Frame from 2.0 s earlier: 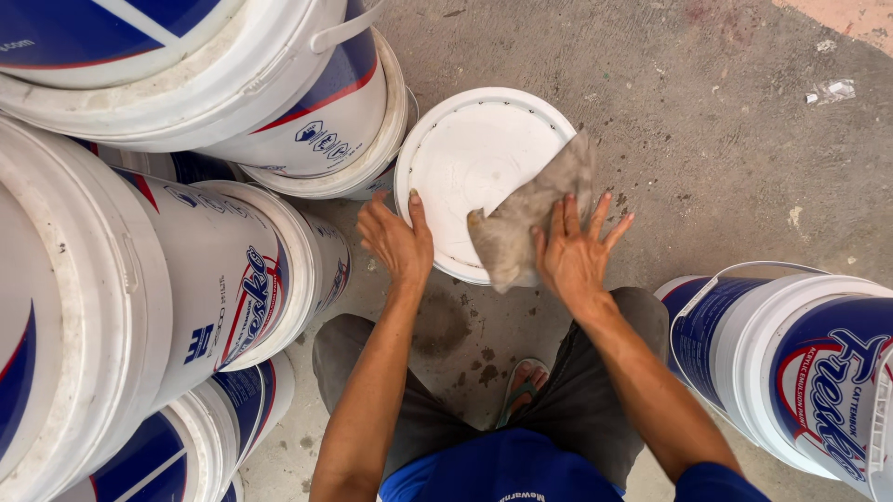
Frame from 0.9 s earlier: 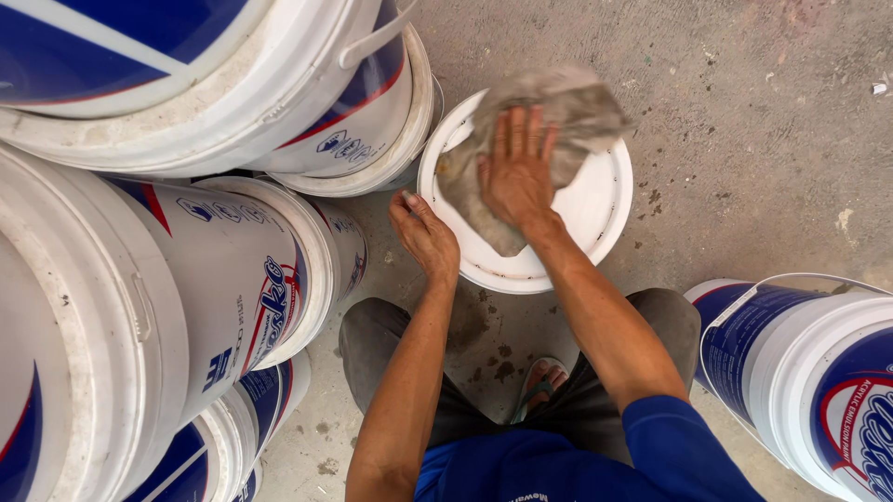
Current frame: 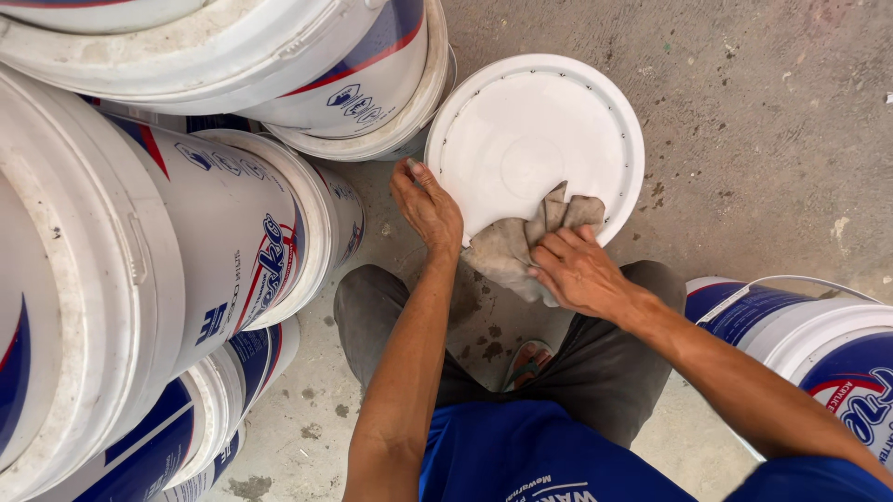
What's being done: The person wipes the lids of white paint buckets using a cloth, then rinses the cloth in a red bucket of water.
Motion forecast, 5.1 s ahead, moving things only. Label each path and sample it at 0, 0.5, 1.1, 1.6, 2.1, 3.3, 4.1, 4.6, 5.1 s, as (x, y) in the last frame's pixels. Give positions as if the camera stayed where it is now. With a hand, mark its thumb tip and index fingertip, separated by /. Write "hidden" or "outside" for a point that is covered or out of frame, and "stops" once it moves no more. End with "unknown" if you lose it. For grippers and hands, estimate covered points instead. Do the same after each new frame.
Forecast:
gray-brown cloth: (530, 240) (555, 231) (541, 232) (538, 234) (536, 237) (489, 123) (472, 118) (487, 106) (463, 139)
left hand: (412, 162)/(409, 160) (412, 162)/(410, 161) (411, 161)/(408, 160) (396, 172)/(396, 185) (423, 163)/(423, 168) (374, 219)/(417, 184) (416, 218)/(423, 199) (415, 219)/(414, 202) (411, 217)/(409, 202)

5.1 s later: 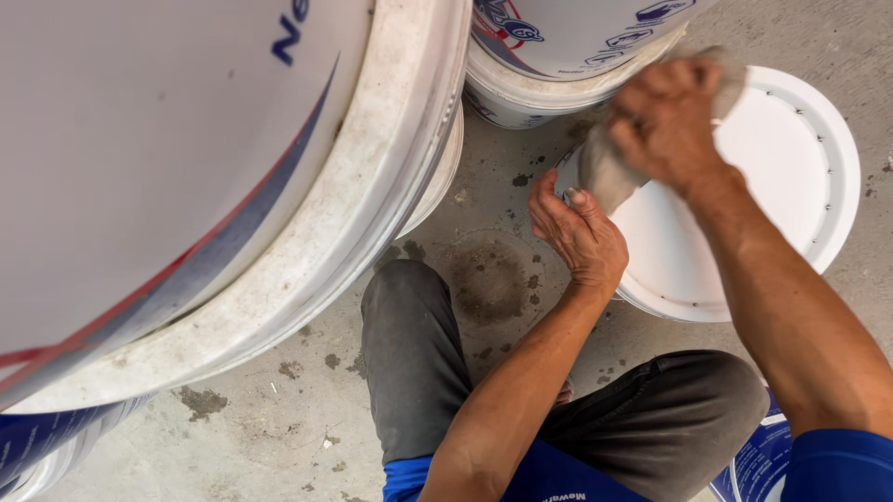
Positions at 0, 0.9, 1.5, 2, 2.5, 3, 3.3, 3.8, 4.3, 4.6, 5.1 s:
gray-brown cloth: (645, 132) (710, 106) (750, 256) (768, 149) (689, 254) (674, 188) (711, 139) (736, 143) (773, 183) (752, 154) (765, 176)
left hand: (574, 194)/(557, 176) (624, 175)/(609, 145) (609, 171)/(595, 142) (619, 169)/(605, 149) (613, 167)/(605, 150) (600, 168)/(570, 143) (601, 165)/(574, 142) (602, 168)/(587, 148) stops
right hand: (616, 124)/(624, 114) (751, 70)/(767, 66) (757, 283)/(767, 301) (816, 162)/(845, 138) (693, 258)/(750, 231) (612, 184)/(622, 143) (712, 131)/(741, 88) (652, 158)/(655, 121) (732, 178)/(792, 157) (685, 127)/(732, 94) (715, 143)/(782, 128)

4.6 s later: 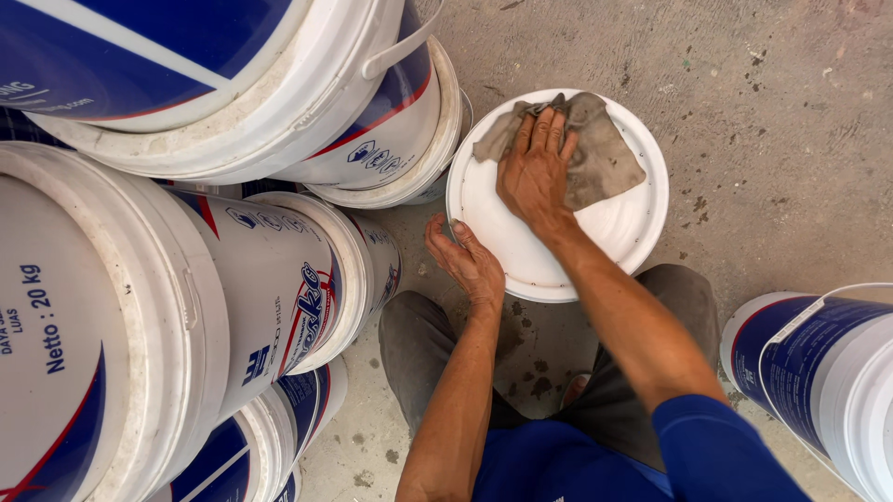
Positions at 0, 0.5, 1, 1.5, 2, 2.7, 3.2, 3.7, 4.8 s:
gray-brown cloth: (569, 146) (592, 155) (541, 223) (528, 189) (522, 182) (521, 248) (540, 252) (555, 254) (649, 301)
left hand: (452, 223)/(441, 216) (448, 225)/(438, 217) (441, 239)/(418, 226) (432, 244)/(412, 230) (431, 250)/(429, 224) (413, 240)/(420, 209) (442, 232)/(443, 203) (421, 266)/(421, 240) (519, 223)/(490, 184)
right hand: (510, 156)/(526, 118) (540, 153)/(577, 118) (543, 280)/(513, 270) (474, 225)/(468, 209) (473, 222)/(468, 212) (491, 285)/(469, 263) (506, 290)/(487, 261) (523, 306)/(506, 272) (614, 316)/(622, 289)

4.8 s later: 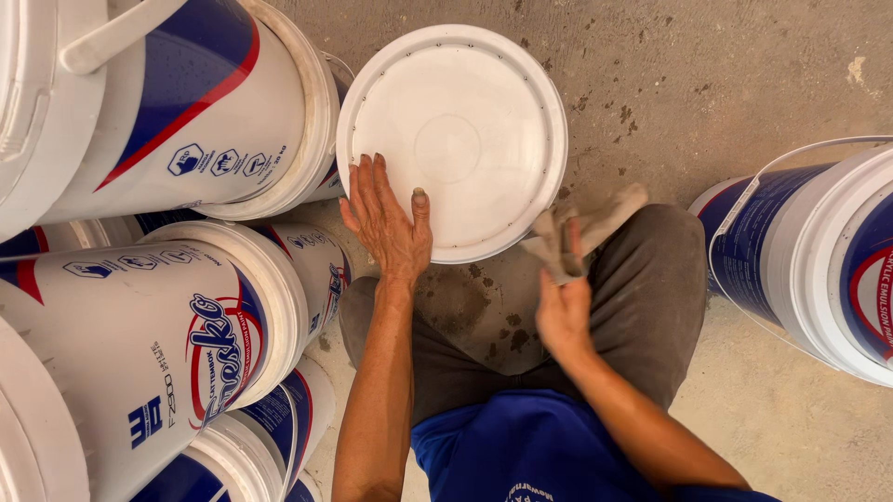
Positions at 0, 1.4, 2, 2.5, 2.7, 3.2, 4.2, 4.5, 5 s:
gray-brown cloth: (575, 234) (512, 275) (589, 162) (512, 264) (520, 260) (575, 200) (569, 78) (559, 227) (493, 5)
left hand: (421, 190)/(380, 156) (439, 193)/(401, 159) (437, 188)/(395, 160) stops
right hand: (543, 260)/(546, 229) (485, 282)/(501, 256) (563, 188)/(573, 171) (486, 264)/(506, 252) (496, 257)/(514, 249) (545, 214)/(558, 202) (552, 106)/(562, 92) (544, 222)/(553, 211) (483, 34)/(475, 32)

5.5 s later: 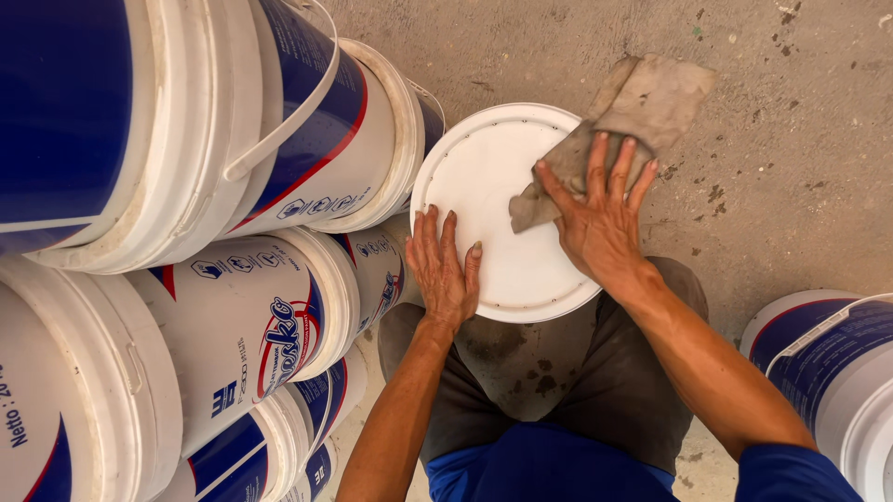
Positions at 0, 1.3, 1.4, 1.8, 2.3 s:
gray-brown cloth: (617, 137) (438, 193) (456, 233) (616, 154) (598, 218)
left hand: (478, 246)/(452, 213) (488, 319)/(443, 276) (468, 323)/(425, 283) (418, 215)/(417, 217) (420, 197)/(430, 219)
right hand: (559, 202)/(539, 164) (441, 261)/(423, 226) (470, 300)/(445, 275) (600, 201)/(616, 151) (580, 207)/(630, 205)

